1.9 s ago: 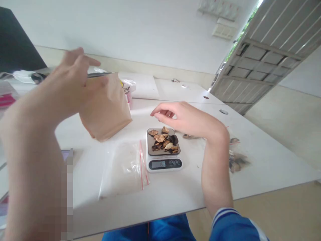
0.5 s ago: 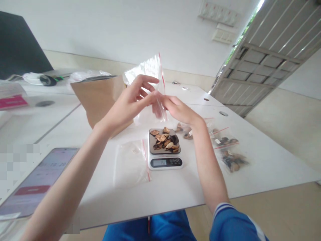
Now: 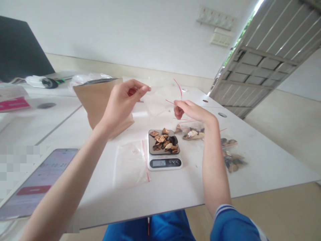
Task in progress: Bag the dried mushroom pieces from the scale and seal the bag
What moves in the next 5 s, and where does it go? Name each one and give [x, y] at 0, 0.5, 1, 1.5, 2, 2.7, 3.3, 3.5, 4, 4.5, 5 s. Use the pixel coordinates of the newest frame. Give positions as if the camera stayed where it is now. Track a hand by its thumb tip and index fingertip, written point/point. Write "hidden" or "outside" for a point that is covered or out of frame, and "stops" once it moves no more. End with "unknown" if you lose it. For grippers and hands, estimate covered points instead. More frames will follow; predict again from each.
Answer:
clear zip bag with red seal: [161, 100] [144, 136] [139, 142] [147, 147] [145, 149] [138, 141] [140, 142] [141, 143] [139, 148] [143, 150] [139, 150]
dried mushroom pieces: [164, 141] [165, 141] [164, 142] [166, 138] [149, 136] [156, 142] [160, 139] [163, 128] [141, 134] [145, 138] [141, 144]
left hand: [149, 88]/[149, 93] [131, 119]/[132, 120] [124, 130]/[125, 134] [133, 139]/[135, 137] [134, 139]/[135, 134] [124, 131]/[125, 132] [124, 133]/[127, 132] [127, 134]/[130, 130] [129, 132]/[130, 133] [136, 132]/[139, 136] [129, 131]/[134, 133]
right hand: [171, 101]/[175, 116] [168, 145]/[170, 134] [169, 149]/[169, 136] [172, 142]/[170, 143] [142, 133]/[142, 124] [150, 149]/[149, 136] [157, 135]/[156, 137] [161, 120]/[159, 124] [135, 131]/[135, 136] [139, 135]/[141, 139] [133, 143]/[142, 143]

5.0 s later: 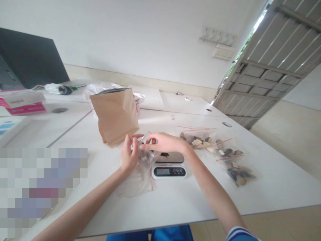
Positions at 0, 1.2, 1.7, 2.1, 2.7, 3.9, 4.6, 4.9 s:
clear zip bag with red seal: [145, 157] [145, 151] [148, 152] [147, 154] [144, 146] [156, 171] [159, 179] [160, 180]
dried mushroom pieces: [147, 150] [143, 153] [146, 155] [145, 155] [142, 151] [155, 174] [158, 183] [160, 184]
left hand: [136, 137]/[140, 139] [128, 136]/[133, 136] [133, 138]/[138, 138] [131, 138]/[137, 138] [123, 137]/[128, 140] [134, 155]/[134, 158] [135, 161]/[139, 162] [139, 164]/[138, 167]
right hand: [139, 149]/[147, 149] [166, 154]/[162, 148] [163, 136]/[161, 134] [150, 146]/[148, 145] [156, 127]/[157, 138] [183, 153]/[169, 163] [187, 163]/[180, 167] [188, 163]/[180, 169]

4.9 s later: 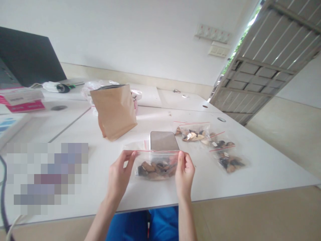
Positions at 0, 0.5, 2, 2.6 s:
left hand: [137, 153]/[136, 156] [134, 153]/[137, 156] [134, 157]/[134, 162] [130, 155]/[133, 161]
right hand: [181, 151]/[175, 158] [181, 153]/[172, 159] [175, 157]/[172, 159] [177, 157]/[171, 160]

